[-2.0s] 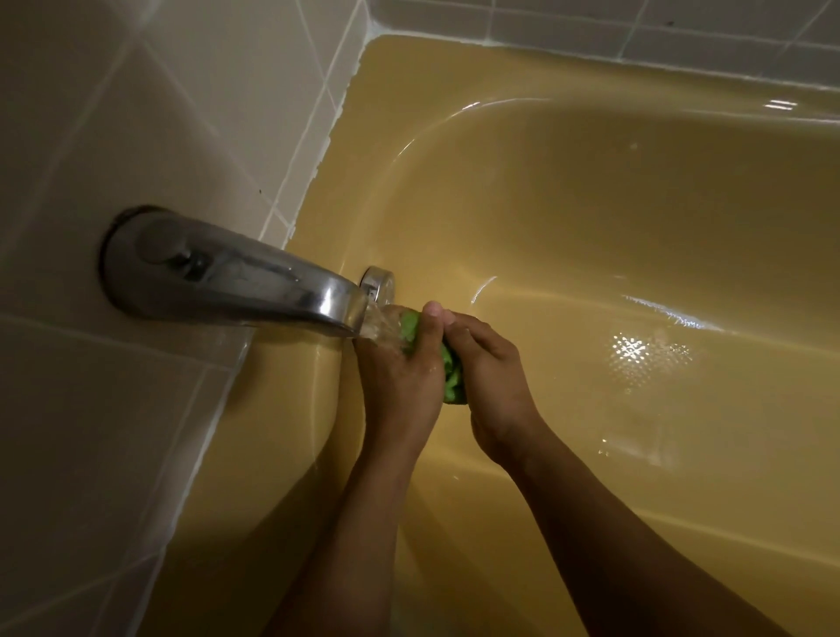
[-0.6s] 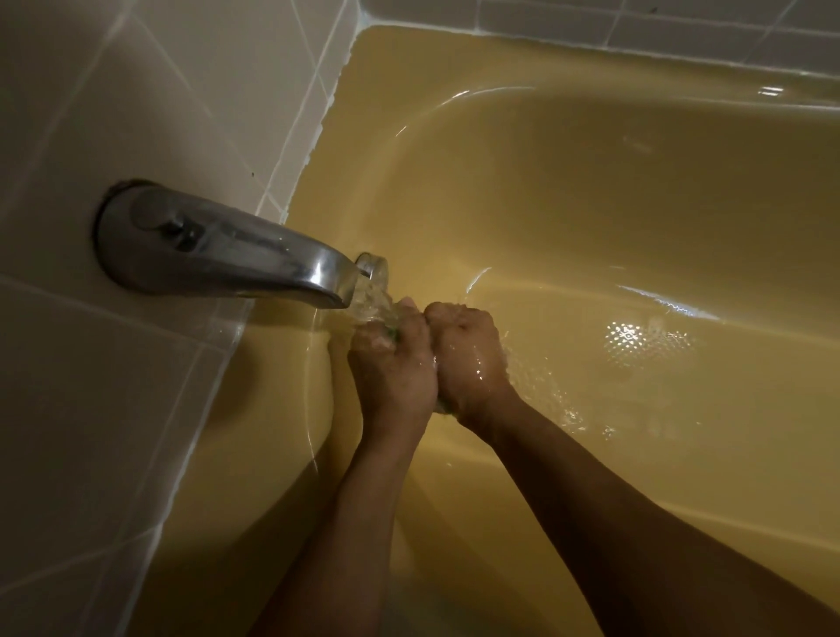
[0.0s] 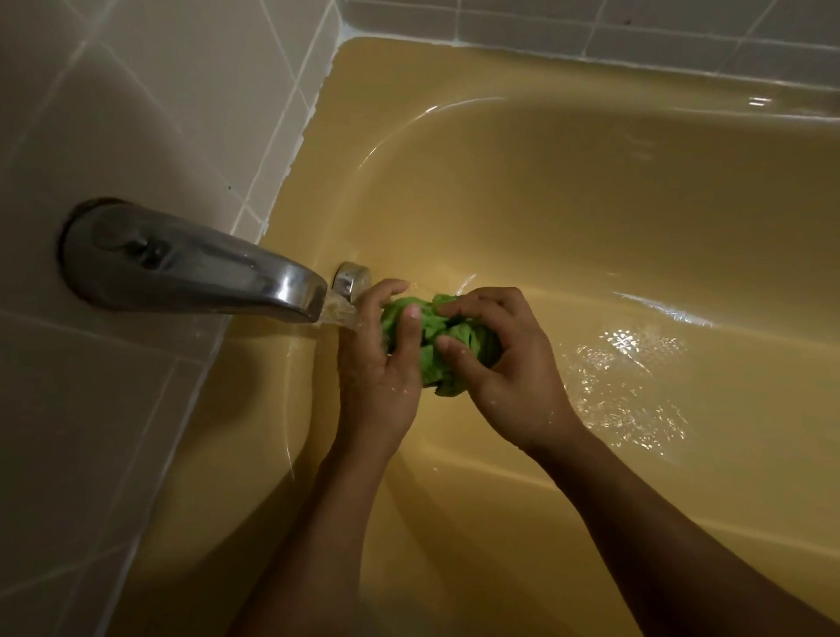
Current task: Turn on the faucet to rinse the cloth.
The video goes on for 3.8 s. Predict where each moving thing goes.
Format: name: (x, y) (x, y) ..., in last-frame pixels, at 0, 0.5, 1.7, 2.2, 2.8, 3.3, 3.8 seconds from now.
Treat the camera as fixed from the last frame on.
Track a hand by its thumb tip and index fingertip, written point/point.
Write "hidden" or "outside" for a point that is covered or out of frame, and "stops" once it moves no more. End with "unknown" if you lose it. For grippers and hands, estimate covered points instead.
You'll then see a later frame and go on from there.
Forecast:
green cloth: (437, 344) (423, 343) (427, 352) (388, 345) (403, 325) (398, 333) (381, 354)
left hand: (411, 302)/(406, 283) (378, 311)/(406, 307) (384, 287)/(392, 286) (388, 320)/(388, 287) (391, 309)/(388, 298) (408, 310)/(390, 283) (358, 307)/(373, 309)
right hand: (443, 338)/(444, 314) (445, 335)/(462, 283) (455, 355)/(456, 320) (393, 299)/(363, 316) (385, 320)/(378, 333) (422, 308)/(404, 303) (391, 307)/(369, 326)

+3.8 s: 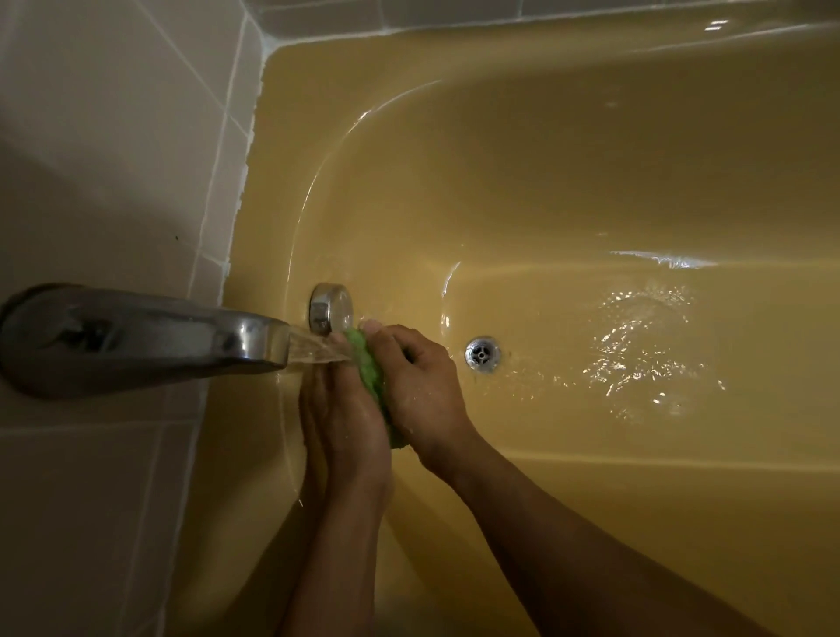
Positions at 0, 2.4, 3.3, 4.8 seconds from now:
green cloth: (370, 374) (376, 460) (250, 479) (245, 478)
left hand: (335, 333)/(355, 328) (313, 417)/(307, 403) (294, 502)/(216, 486) (295, 489)/(210, 484)
right hand: (370, 324)/(353, 348) (426, 341)/(390, 364) unknown

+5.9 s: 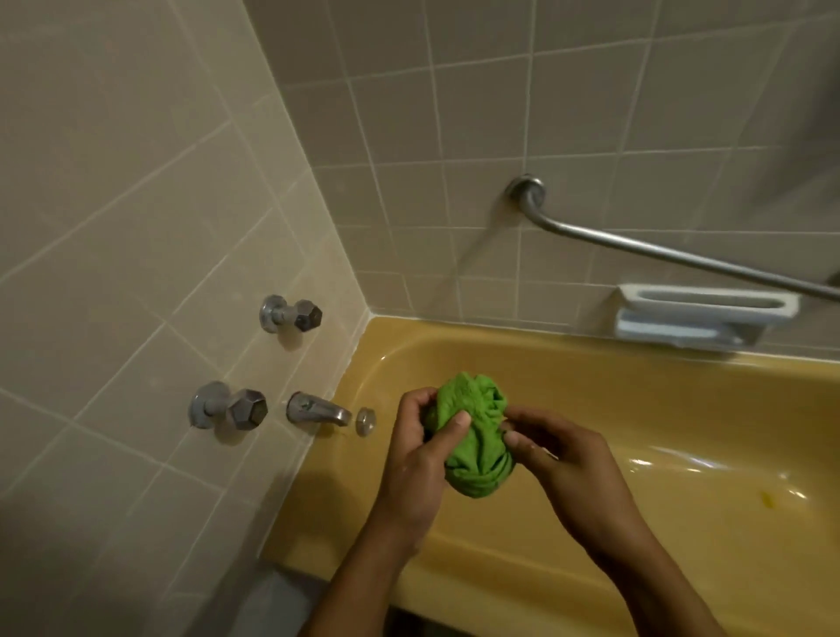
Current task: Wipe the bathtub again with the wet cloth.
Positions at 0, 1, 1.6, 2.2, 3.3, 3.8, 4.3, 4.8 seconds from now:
green cloth: (472, 435) outside outside outside outside outside outside outside
left hand: (472, 414)/(454, 396) outside outside outside outside outside outside outside
right hand: (504, 436)/(497, 409) outside outside outside outside outside outside outside

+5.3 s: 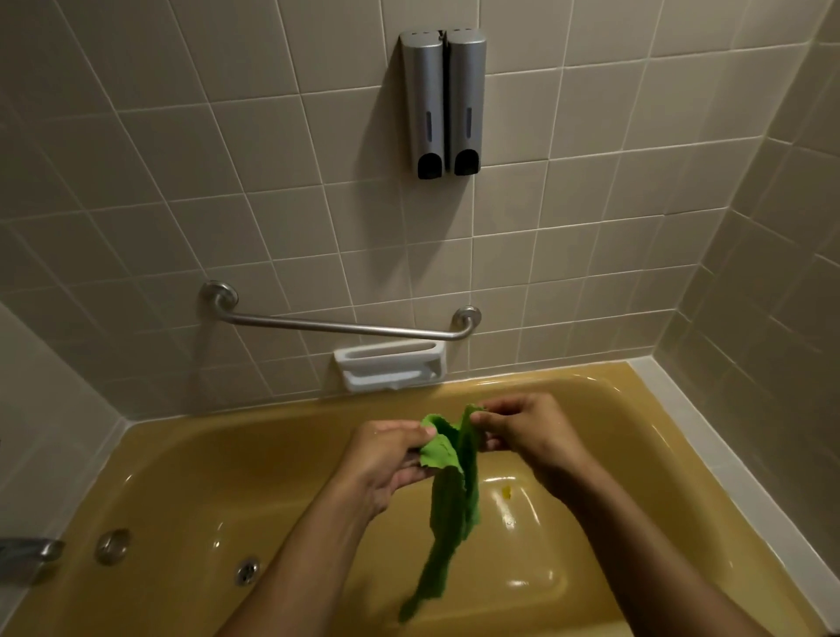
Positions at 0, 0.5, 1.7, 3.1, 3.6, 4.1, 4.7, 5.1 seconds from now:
green cloth: (449, 499) (456, 511) (472, 516) (460, 462) (456, 464) (429, 449) (426, 457) (435, 481)
left hand: (431, 439)/(432, 435) (433, 442)/(439, 437) (455, 444)/(454, 434) (365, 431)/(369, 405) (331, 396)/(335, 385) (329, 377)/(330, 369) (390, 374)/(393, 363) (411, 374)/(417, 359)
right hand: (477, 419)/(470, 418) (450, 448)/(438, 440) (480, 428)/(468, 424) (552, 377)/(546, 368) (559, 364)/(547, 357) (539, 357)/(527, 350) (481, 360)/(471, 347) (432, 377)/(429, 373)

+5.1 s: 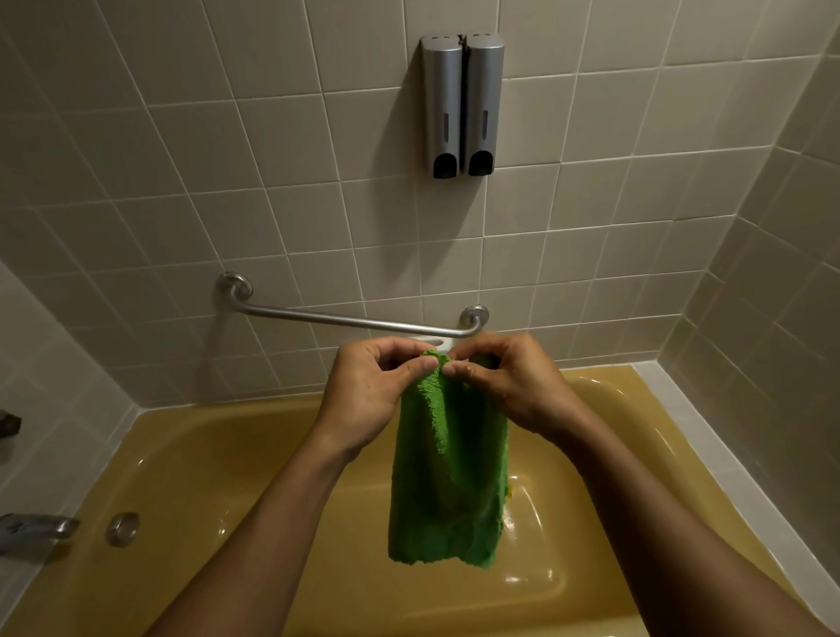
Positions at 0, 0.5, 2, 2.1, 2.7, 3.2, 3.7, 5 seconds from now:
green cloth: (448, 462) (467, 433) (519, 364) (525, 359) (513, 354) (472, 348) (474, 391) (444, 477)
left hand: (427, 361)/(433, 347) (456, 361)/(463, 353) (447, 410)/(457, 399) (450, 415)/(458, 408) (368, 361)/(372, 358) (321, 320)/(334, 307) (333, 357)/(333, 366) (425, 419)/(434, 409)
right hand: (447, 365)/(444, 361) (478, 356)/(473, 338) (572, 195)/(569, 188) (584, 186)/(579, 180) (671, 236)/(664, 230) (656, 282)/(652, 280) (615, 318)/(613, 318) (443, 430)/(438, 410)

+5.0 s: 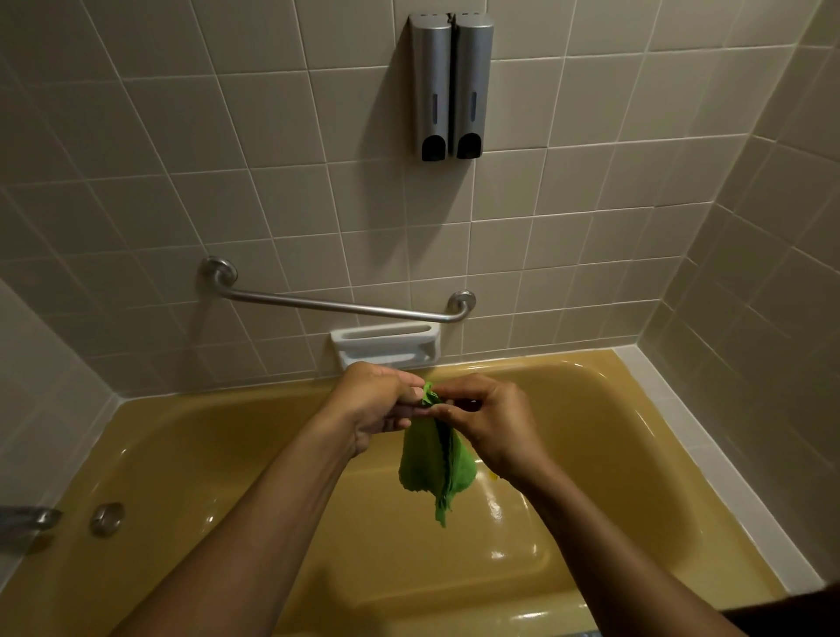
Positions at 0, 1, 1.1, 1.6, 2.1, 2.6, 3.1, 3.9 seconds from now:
green cloth: (436, 453) (473, 426) (482, 420) (516, 381) (480, 381) (455, 381) (440, 410) (431, 467)
left hand: (417, 397)/(425, 388) (458, 388)/(458, 380) (460, 400)/(467, 392) (468, 412)/(470, 402) (418, 363)/(412, 361) (385, 331)/(392, 323) (363, 366)/(359, 360) (373, 443)/(367, 422)
right hand: (435, 408)/(430, 389) (486, 342)/(480, 338) (496, 334)/(490, 331) (544, 302)/(537, 295) (579, 339)/(570, 336) (557, 330)/(544, 329) (509, 354)/(499, 353) (496, 438)/(494, 403)

